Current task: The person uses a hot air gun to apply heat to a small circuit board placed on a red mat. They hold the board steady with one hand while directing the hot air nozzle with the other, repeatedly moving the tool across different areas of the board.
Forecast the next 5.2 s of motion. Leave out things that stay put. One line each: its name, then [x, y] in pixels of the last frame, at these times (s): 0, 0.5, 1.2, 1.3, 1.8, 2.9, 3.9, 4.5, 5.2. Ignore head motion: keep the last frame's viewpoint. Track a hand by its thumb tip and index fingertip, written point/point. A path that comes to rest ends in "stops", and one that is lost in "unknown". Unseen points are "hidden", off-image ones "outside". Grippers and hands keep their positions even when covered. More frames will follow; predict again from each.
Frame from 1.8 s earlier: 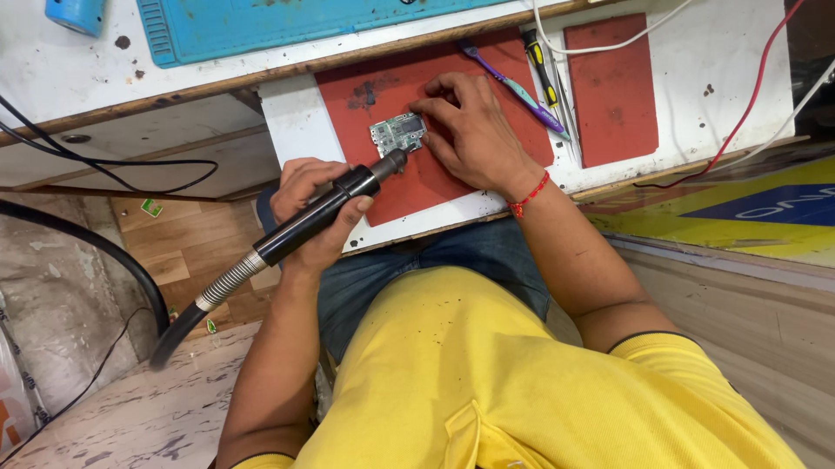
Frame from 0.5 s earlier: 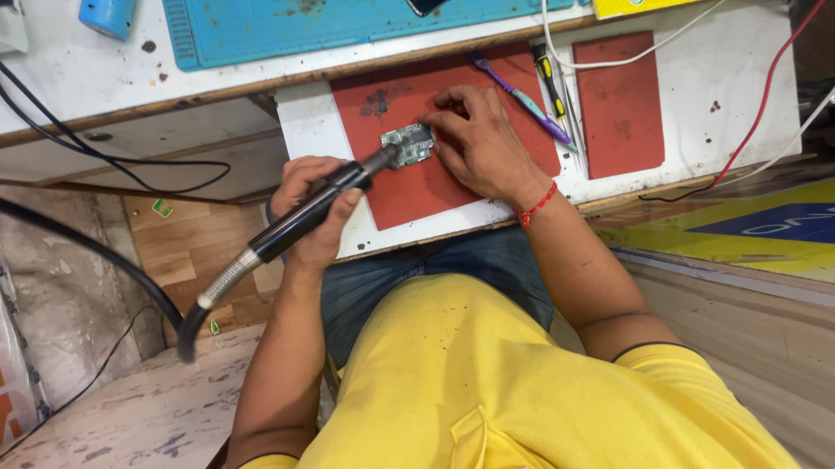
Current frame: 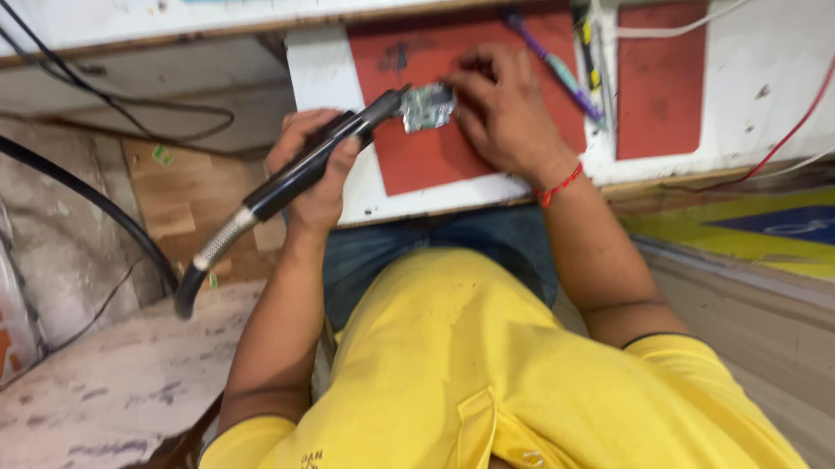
black hot air gun: [307, 165] [318, 166] [316, 163] [328, 169] [336, 168] [344, 177] [331, 180] [326, 163] [337, 156]
left hand: [368, 150]/[349, 125] [382, 159]/[360, 129] [376, 144]/[354, 119] [381, 147]/[360, 122] [388, 147]/[366, 121] [398, 164]/[380, 135] [388, 166]/[371, 138] [389, 156]/[369, 128] [403, 147]/[380, 120]
right hand: [457, 111]/[448, 78] [456, 115]/[450, 87] [458, 113]/[450, 85] [462, 110]/[454, 80] [460, 119]/[454, 90] [455, 129]/[442, 95] [460, 123]/[454, 88] [468, 115]/[459, 85] [466, 109]/[460, 76]

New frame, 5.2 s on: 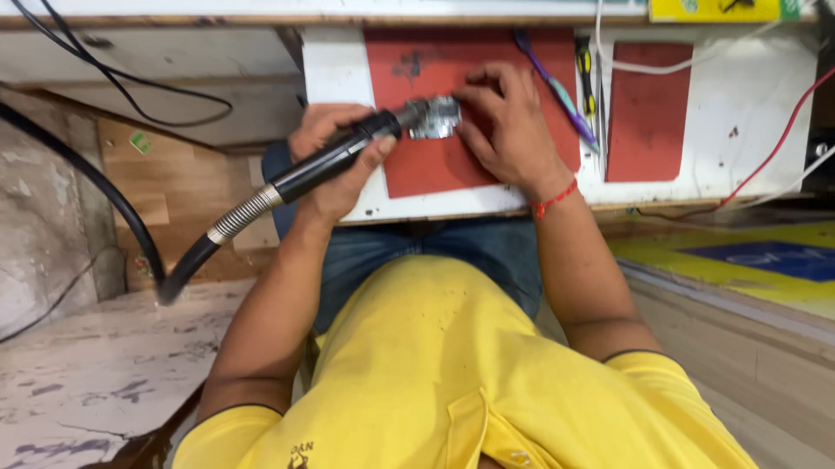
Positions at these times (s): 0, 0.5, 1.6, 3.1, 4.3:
left hand: [403, 153]/[382, 125] [396, 149]/[377, 121] [383, 143]/[364, 114] [403, 152]/[383, 124] [394, 155]/[376, 124]

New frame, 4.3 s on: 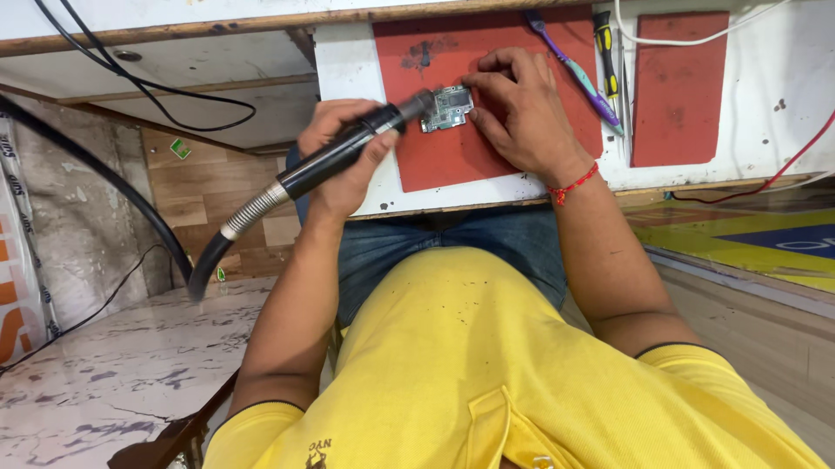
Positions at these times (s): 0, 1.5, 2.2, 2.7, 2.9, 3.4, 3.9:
black hot air gun: [342, 151] [346, 163] [361, 171] stops
right hand: [474, 113]/[469, 81] [475, 115]/[470, 83] [476, 116]/[470, 83] [479, 114]/[473, 81] [479, 113]/[475, 84] [483, 109]/[486, 64] [489, 104]/[492, 59]

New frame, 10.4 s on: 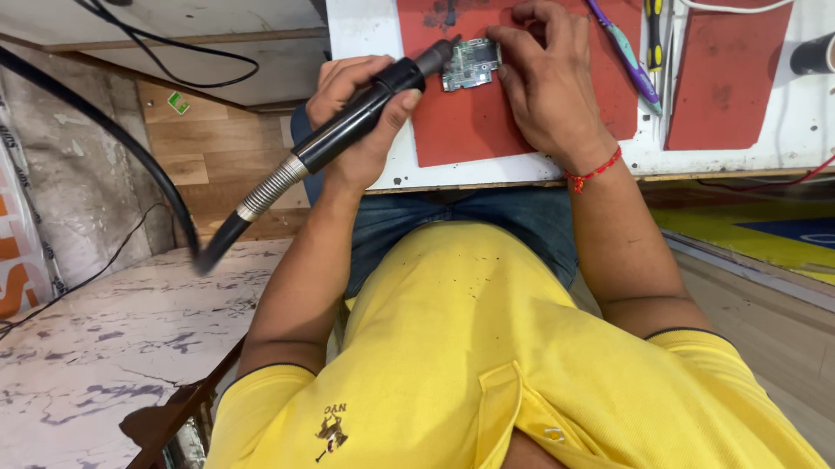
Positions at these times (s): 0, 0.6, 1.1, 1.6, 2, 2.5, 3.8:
black hot air gun: [359, 117] [374, 129] [372, 126] [380, 134] [365, 134] [369, 132] [339, 59]
small green circuit board: [470, 64] [461, 71] [481, 49] [456, 79] [453, 82] [467, 62] [460, 55]
left hand: [428, 109]/[402, 76] [435, 117]/[411, 79] [430, 107]/[402, 72] [439, 128]/[418, 87] [421, 116]/[406, 93] [426, 114]/[408, 92] [282, 96]/[282, 68]
right hand: [509, 72]/[497, 38] [499, 82]/[492, 47] [513, 63]/[510, 26] [495, 85]/[484, 51] [486, 90]/[479, 56] [499, 74]/[498, 39] [461, 74]/outside

